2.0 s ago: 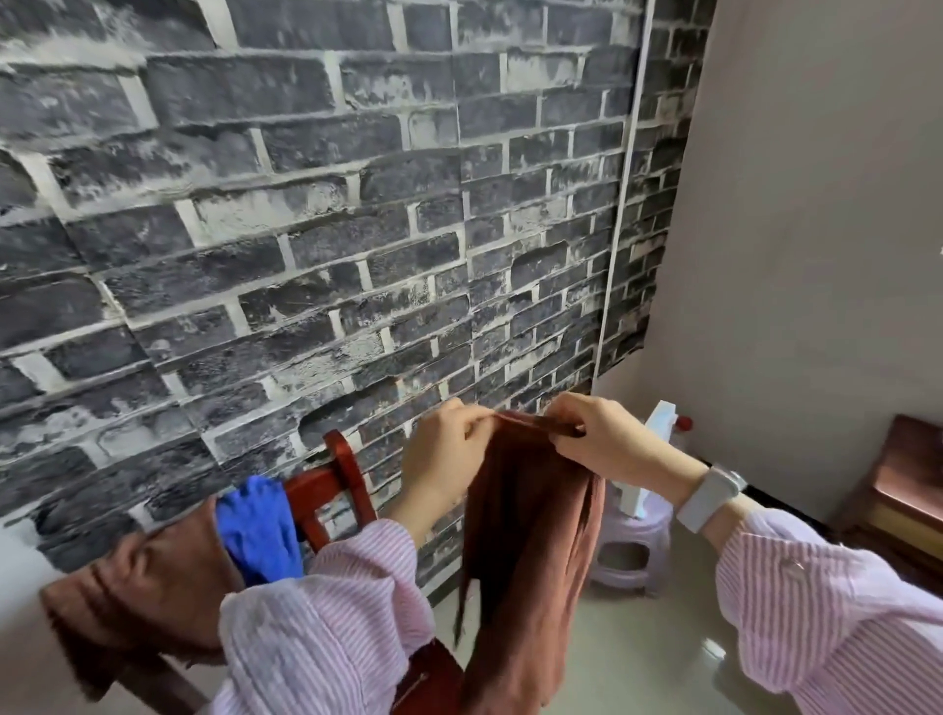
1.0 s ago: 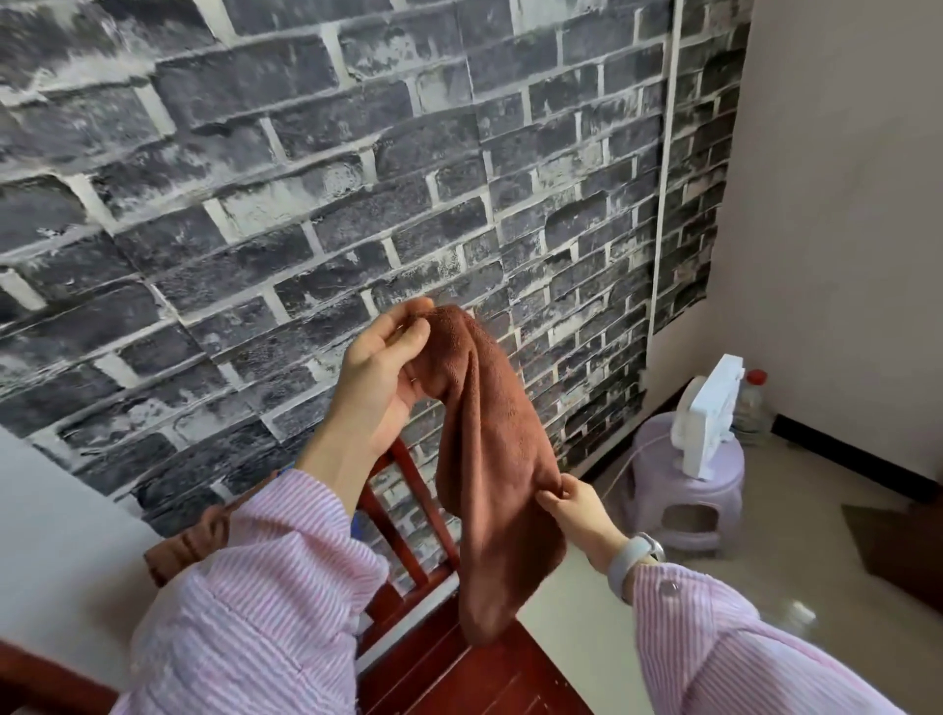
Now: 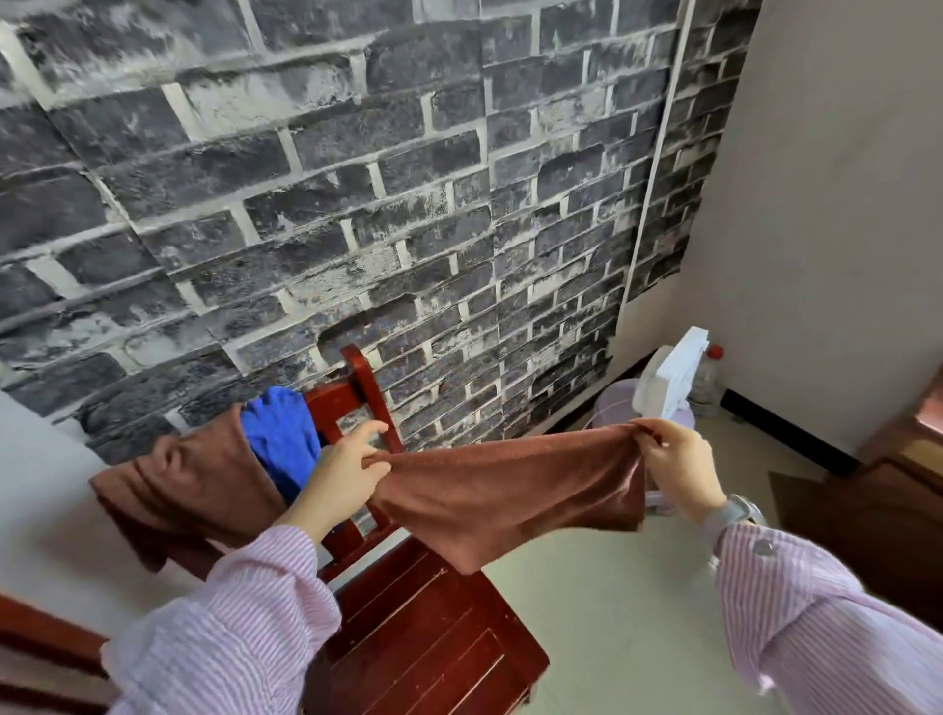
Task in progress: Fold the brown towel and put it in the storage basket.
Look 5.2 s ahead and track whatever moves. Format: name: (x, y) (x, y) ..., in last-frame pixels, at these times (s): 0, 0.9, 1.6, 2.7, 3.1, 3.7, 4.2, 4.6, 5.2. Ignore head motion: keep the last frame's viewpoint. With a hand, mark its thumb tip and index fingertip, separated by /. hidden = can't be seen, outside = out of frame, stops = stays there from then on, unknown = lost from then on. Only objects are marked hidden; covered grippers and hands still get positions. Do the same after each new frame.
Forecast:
brown towel: (508, 491) (507, 511) (495, 556) (381, 592) (419, 674) (422, 663) stops
left hand: (386, 461)/(388, 418) (388, 441)/(388, 401) (366, 518)/(385, 502) (271, 695)/(279, 669) outside (344, 639)/(336, 614) (343, 636)/(339, 628) (346, 623)/(347, 617) (353, 621)/(349, 616)
right hand: (643, 435)/(627, 426) (627, 500)/(607, 490) (636, 514)/(621, 512) (503, 581)/(494, 574) outside/(527, 714) (474, 588)/(466, 574) (462, 565)/(459, 566) (477, 551)/(477, 550) (477, 549)/(479, 548)

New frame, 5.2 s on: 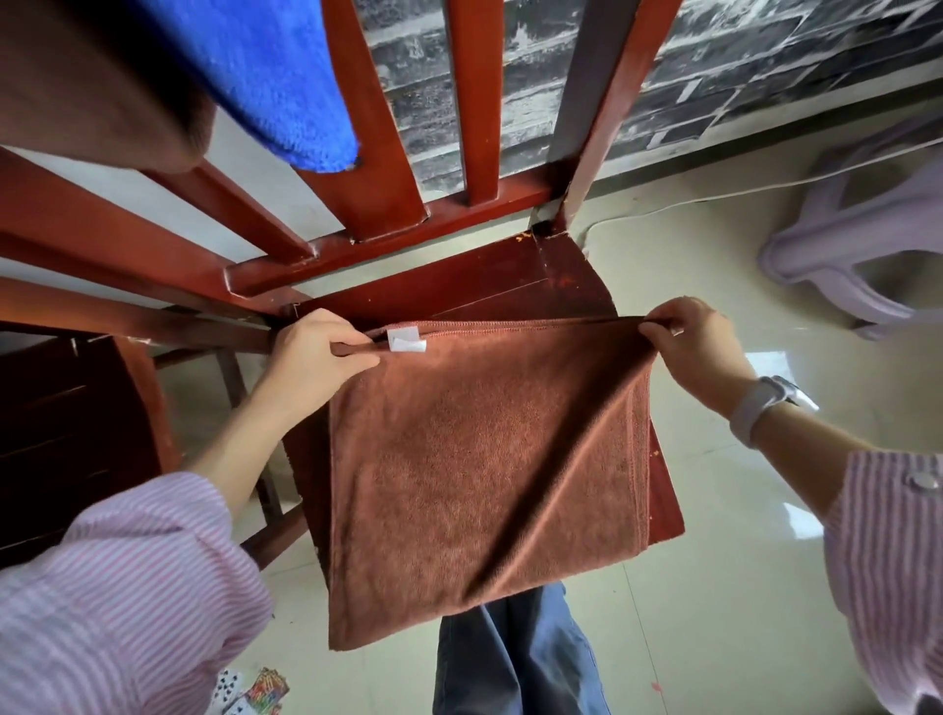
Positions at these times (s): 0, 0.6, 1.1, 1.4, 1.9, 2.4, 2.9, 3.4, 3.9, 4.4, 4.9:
brown towel: (489, 464) (497, 553) (497, 659) (505, 689) (525, 658) hidden (466, 492) (426, 529) (476, 526) (463, 482) (470, 442)
left hand: (375, 353)/(370, 338) (332, 508)/(340, 493) (284, 665)/(291, 659) (179, 645)/(229, 624) outside unknown
right hand: (647, 320)/(646, 317) (756, 417)/(736, 410) (841, 527)/(823, 524) (906, 503)/(883, 495) outside unknown

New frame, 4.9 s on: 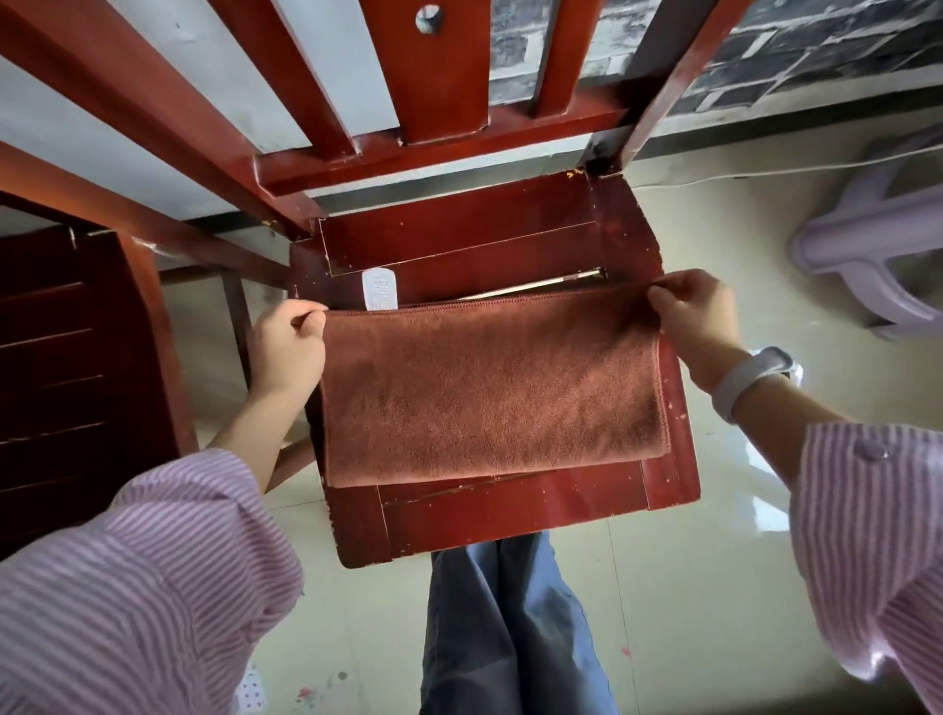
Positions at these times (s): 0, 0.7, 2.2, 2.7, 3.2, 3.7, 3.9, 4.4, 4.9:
brown towel: (494, 386) (496, 382) (485, 387) (485, 386) (451, 398) (435, 390) (432, 396) (403, 402) (399, 402)
left hand: (312, 312)/(326, 305) (368, 357)/(359, 319) (505, 428)/(489, 368) (508, 423)/(487, 369) (429, 369)/(457, 367) (434, 368)/(427, 382) (402, 367)/(401, 369) (325, 384)/(320, 381) (315, 334)/(309, 323)
right hand: (654, 285)/(646, 276) (627, 316)/(626, 296) (654, 372)/(661, 366) (648, 373)/(656, 372) (500, 391)/(493, 371) (547, 421)/(534, 384) (519, 419)/(506, 372) (430, 423)/(416, 377) (397, 395)/(381, 349)

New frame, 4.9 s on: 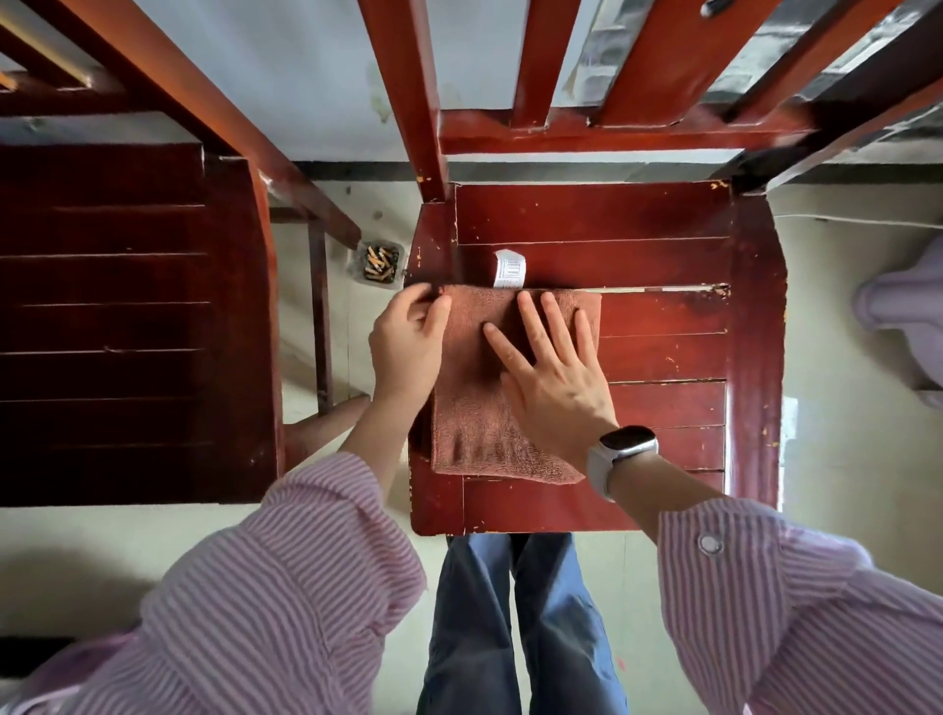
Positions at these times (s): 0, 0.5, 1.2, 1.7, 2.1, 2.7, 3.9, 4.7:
brown towel: (508, 380) (512, 380) (515, 375) (505, 378) (522, 383) (598, 368) (640, 380) hidden
left hand: (442, 298)/(430, 286) (444, 334)/(419, 304) (434, 378)/(417, 354) (474, 375)/(468, 322) (523, 357)/(540, 297) (529, 370)/(528, 303) (562, 320)/(548, 310) unknown
right hand: (509, 373)/(496, 325) (494, 416)/(478, 366) (523, 379)/(515, 327) (518, 366)/(525, 312) (554, 434)/(594, 429) (652, 369)/(666, 315) (707, 397)/(706, 405) outside

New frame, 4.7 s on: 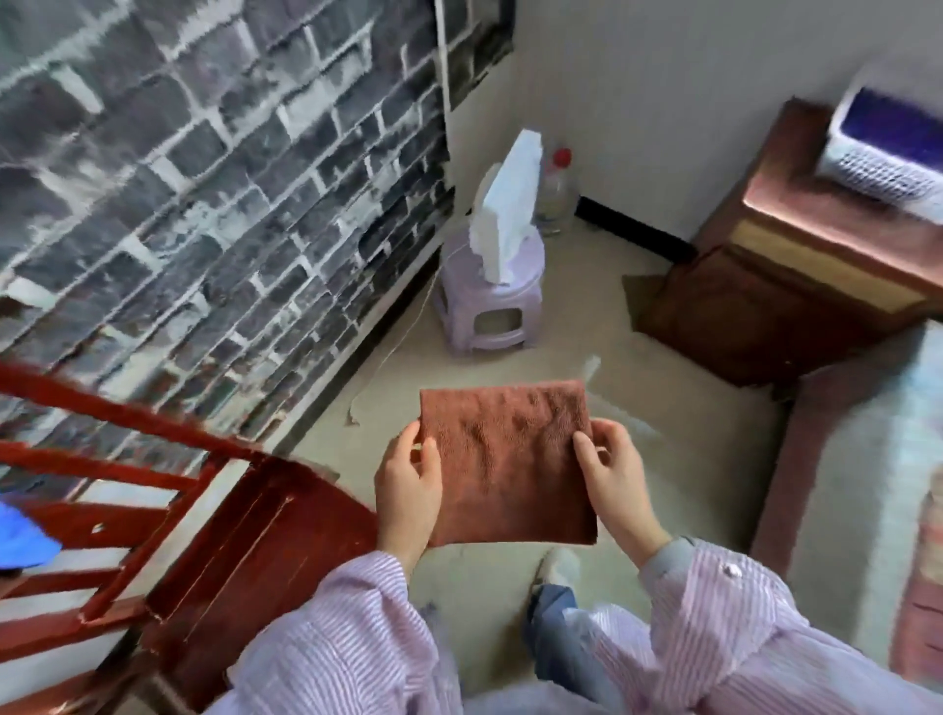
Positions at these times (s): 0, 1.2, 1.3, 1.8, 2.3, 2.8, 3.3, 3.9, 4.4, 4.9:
brown towel: (507, 463) outside outside (925, 110) (911, 120) (908, 124) outside hidden hidden hidden
left hand: (435, 434)/(424, 415) (888, 71)/(895, 51) (890, 75)/(897, 52) (867, 99)/(873, 80) (885, 121)/(881, 107) (878, 133)/(870, 117) (794, 11)/(774, 6) (299, 444)/(285, 429) outside outside
right hand: (581, 428)/(582, 420) outside outside outside (912, 133)/(912, 124) (913, 126)/(907, 118) (863, 15)/(843, 13) (389, 322)/(390, 340) outside outside

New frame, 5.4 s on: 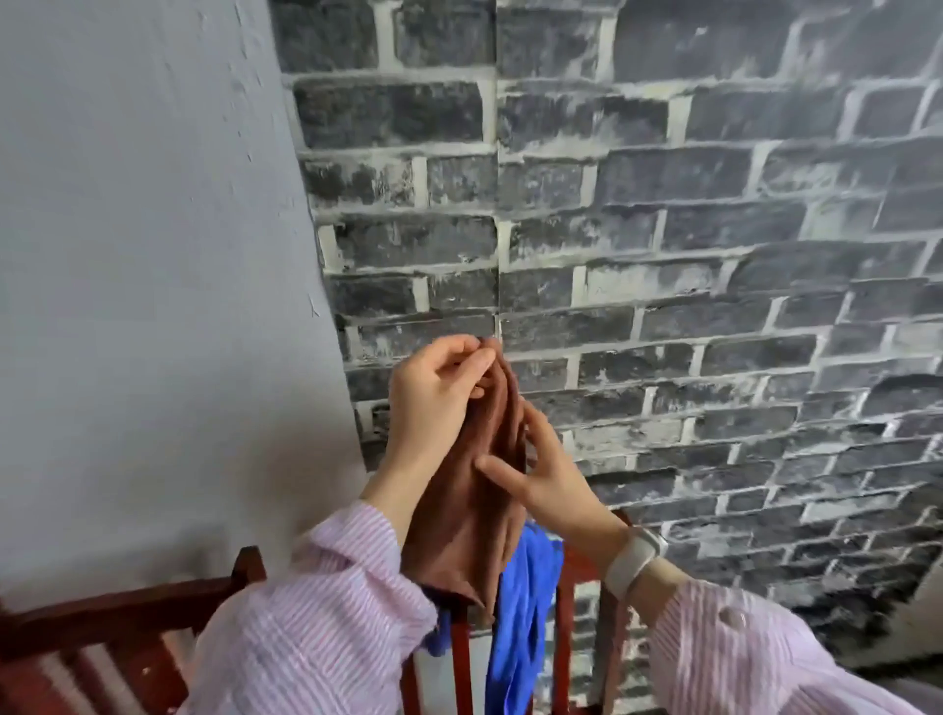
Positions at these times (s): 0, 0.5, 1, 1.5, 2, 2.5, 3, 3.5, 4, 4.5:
brown towel: (469, 494) (650, 579) outside outside outside outside outside outside outside outside
left hand: (487, 351)/(492, 349) (628, 453)/(615, 428) (864, 616)/(829, 549) (760, 607)/(735, 568) (700, 599)/(679, 576) (713, 567)/(694, 538) (744, 642)/(786, 638) outside outside outside
right hand: (470, 460)/(493, 407) (695, 346)/(681, 357) (864, 619)/(890, 623) outside outside outside outside outside outside outside

